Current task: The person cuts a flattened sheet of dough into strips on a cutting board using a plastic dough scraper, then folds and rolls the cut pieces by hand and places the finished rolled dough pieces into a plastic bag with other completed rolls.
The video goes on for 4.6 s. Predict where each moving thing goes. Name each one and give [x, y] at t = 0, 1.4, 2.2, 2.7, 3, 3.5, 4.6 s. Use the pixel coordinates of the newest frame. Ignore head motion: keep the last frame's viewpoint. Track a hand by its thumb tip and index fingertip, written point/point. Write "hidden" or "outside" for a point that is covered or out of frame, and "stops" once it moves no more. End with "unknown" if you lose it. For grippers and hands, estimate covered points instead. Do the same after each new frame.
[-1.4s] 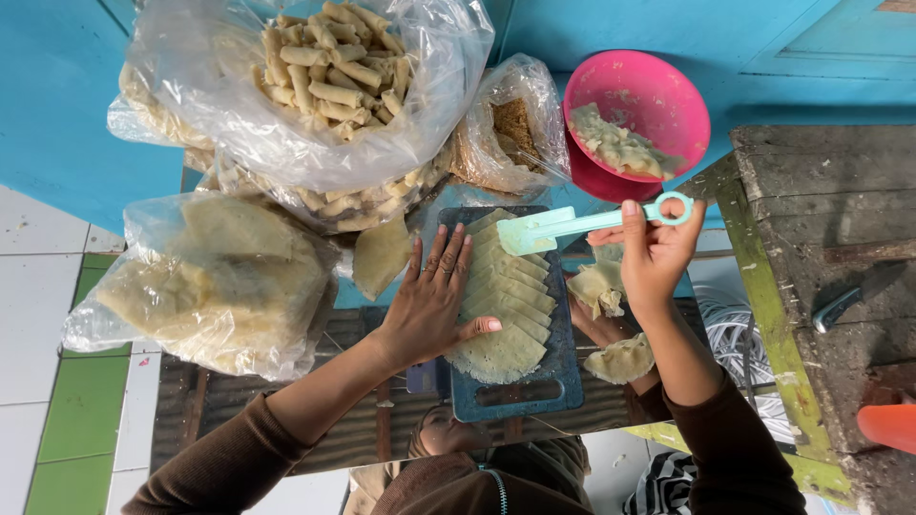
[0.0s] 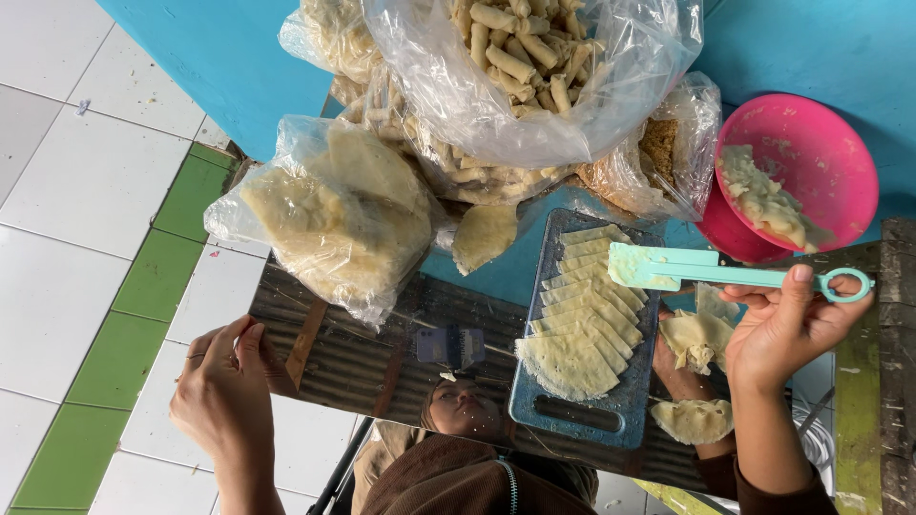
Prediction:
mint green plastic spatula: [733, 275] [711, 258] [718, 252] [682, 244] [698, 245] [697, 250] [648, 310]
left hand: [252, 326]/[245, 327] [502, 345]/[514, 299] [552, 290]/[565, 246] [549, 286]/[563, 246] [545, 286]/[561, 246] [544, 292]/[560, 245] [543, 346]/[556, 240]
right hand: [800, 278]/[821, 283] [771, 250]/[796, 260] [774, 236]/[806, 252] [738, 233]/[767, 245] [757, 241]/[786, 253] [763, 246]/[770, 235] [677, 351]/[675, 331]

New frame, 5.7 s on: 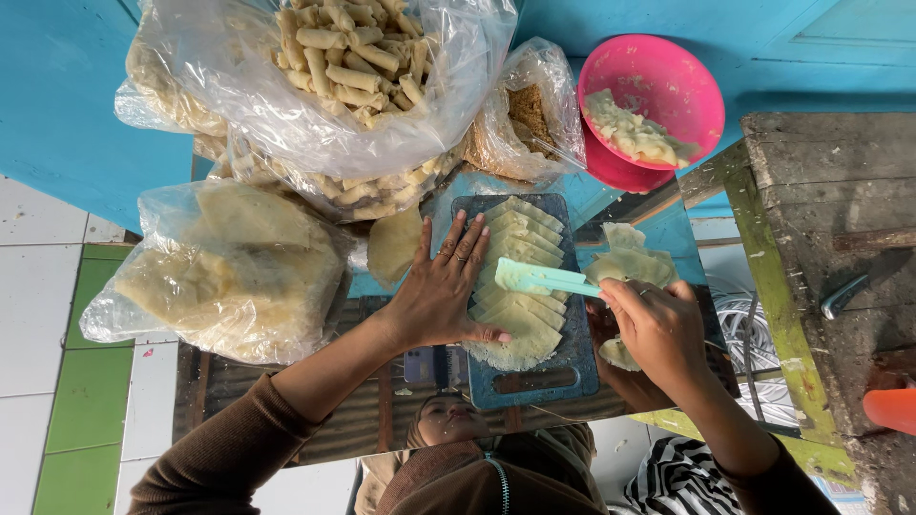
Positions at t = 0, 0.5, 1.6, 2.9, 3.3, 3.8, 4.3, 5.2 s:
mint green plastic spatula: [578, 286] [585, 234] [585, 205] [607, 220] [606, 242] [575, 293] [580, 295] [599, 295]
right hand: [606, 297]/[607, 286] [602, 242]/[607, 233] [596, 203]/[599, 198] [626, 225]/[625, 222] [623, 251]/[625, 245] [599, 300]/[595, 290] [604, 302]/[602, 290] [626, 311]/[624, 299]

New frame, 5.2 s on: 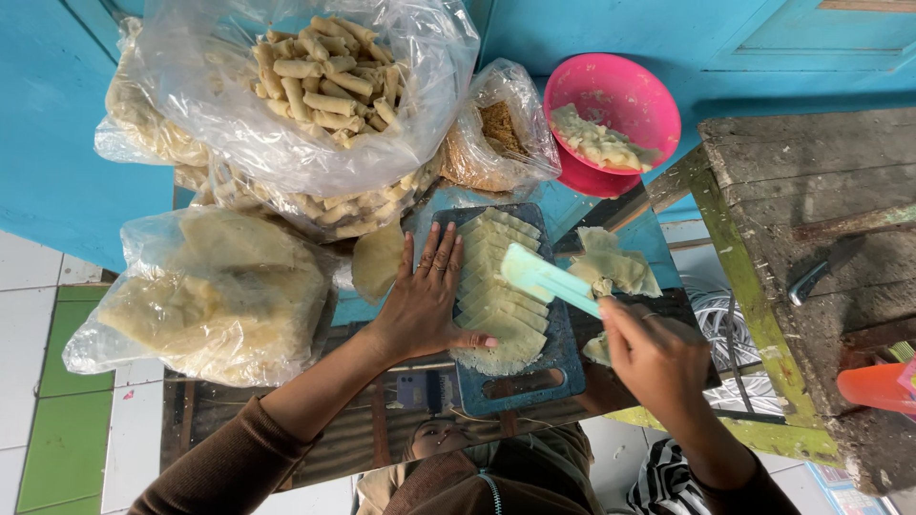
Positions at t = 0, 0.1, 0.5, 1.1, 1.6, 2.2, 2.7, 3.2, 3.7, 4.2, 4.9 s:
mint green plastic spatula: [581, 299] [567, 302] [653, 222] [641, 231] [609, 258] [658, 142] [654, 149] stops
small clear plastic spoon: hidden hidden hidden hidden hidden hidden [515, 164] [524, 174] [529, 171] [546, 195] [526, 347]
left hand: [491, 350]/[452, 240] [490, 349]/[453, 238] [492, 352]/[453, 242] [493, 351]/[453, 242] [490, 353]/[451, 242] [494, 349]/[460, 237] [478, 311]/[481, 281] [478, 306]/[478, 286] [482, 342]/[468, 329] [470, 357]/[449, 338] [468, 356]/[457, 334]
right hand: [609, 313]/[606, 301] [594, 314]/[589, 303] [680, 243]/[678, 232] [668, 245]/[662, 235] [641, 274]/[633, 259] [668, 122]/[669, 117] [512, 207]/[475, 189] [522, 182]/[536, 154] [541, 176]/[541, 166] [589, 218]/[584, 207] [573, 363]/[569, 347]

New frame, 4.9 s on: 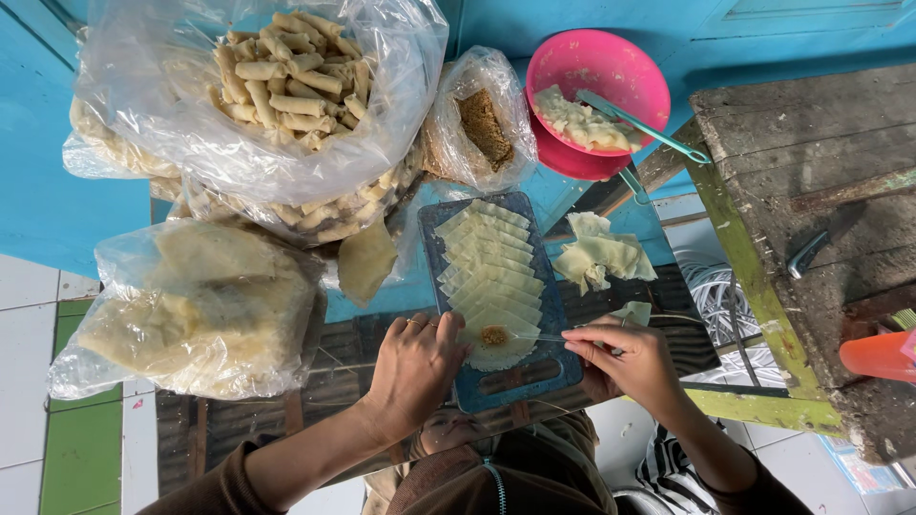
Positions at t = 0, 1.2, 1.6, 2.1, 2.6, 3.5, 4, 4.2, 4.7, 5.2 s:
small clear plastic spoon: [524, 336] [556, 234] [521, 161] stops
left hand: [466, 349]/[453, 328] [460, 350]/[452, 335] [456, 350]/[449, 336] [462, 355]/[460, 344] [476, 384]/[479, 355] [474, 354]/[477, 336] [476, 353]/[481, 341] [474, 358]/[481, 343] [481, 335]/[470, 326] [476, 329]/[467, 323]
right hand: [572, 350]/[568, 334] [619, 260]/[615, 246] [545, 205]/[562, 176] [526, 342]/[539, 330] [523, 342]/[535, 332] [499, 352]/[502, 342] [502, 345]/[505, 337] [512, 354]/[502, 337] [506, 341]/[507, 332] [499, 329]/[505, 318]

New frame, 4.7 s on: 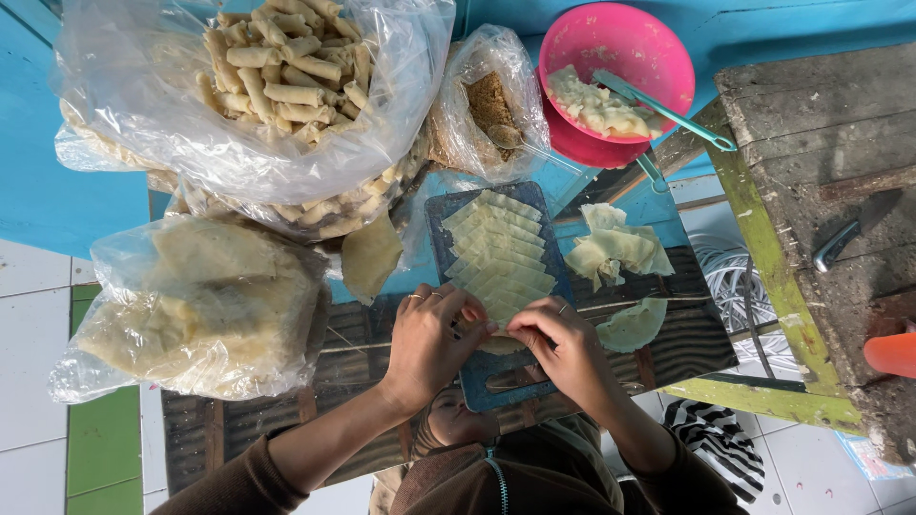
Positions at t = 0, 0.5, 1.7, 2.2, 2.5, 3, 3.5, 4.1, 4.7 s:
small clear plastic spoon: [532, 147] [532, 147] [532, 147] [530, 145] [529, 144] [524, 144] [525, 141] [543, 148] [542, 312]
thin pale dough wrapper: [499, 336] [498, 330] [558, 245] [355, 44] stops
left hand: [489, 327]/[478, 318] [483, 320]/[475, 314] [487, 316]/[472, 300] [491, 321]/[483, 311] [489, 324]/[489, 307] [493, 322]/[490, 308] [493, 321]/[492, 308] [493, 322]/[485, 296] [509, 339]/[481, 293]
right hand: [514, 332]/[515, 323] [508, 320]/[514, 309] [589, 256]/[580, 238] [498, 99]/[507, 92] [534, 150]/[539, 141] [528, 141]/[527, 134] [529, 142]/[532, 133] [559, 148]/[554, 142] [556, 317]/[553, 301]

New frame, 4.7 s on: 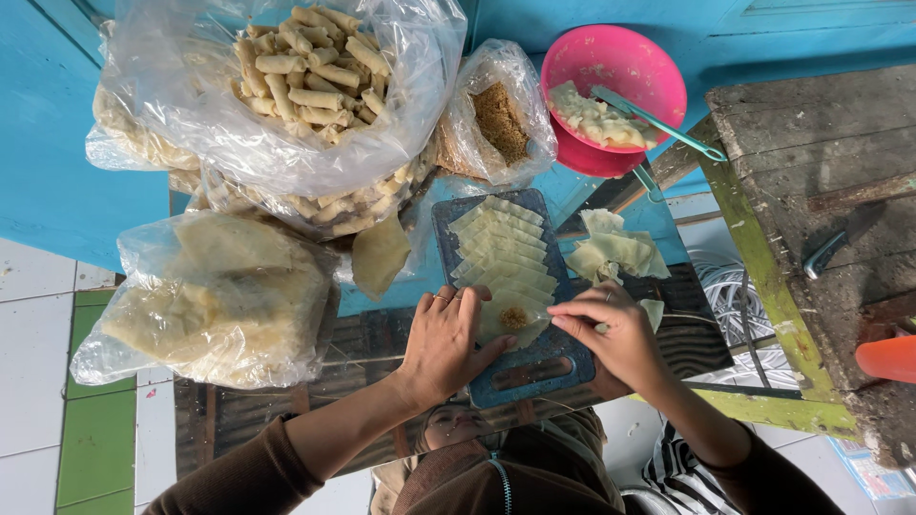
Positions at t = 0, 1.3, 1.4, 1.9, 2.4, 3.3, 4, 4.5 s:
small clear plastic spoon: [542, 318] [532, 154] [528, 157] [540, 160] stops
left hand: [510, 344]/[484, 298] [489, 324]/[487, 301] [490, 328]/[487, 302] [500, 351]/[495, 316] [490, 361]/[503, 335] [491, 329]/[489, 322] [497, 335]/[492, 323] [498, 319]/[487, 317]
right hand: [557, 323]/[553, 307] [535, 156]/[538, 149] [532, 161]/[534, 153] [541, 327]/[555, 311] [535, 326]/[549, 308] [513, 343]/[510, 313] [520, 333]/[519, 322] [509, 331]/[520, 318]

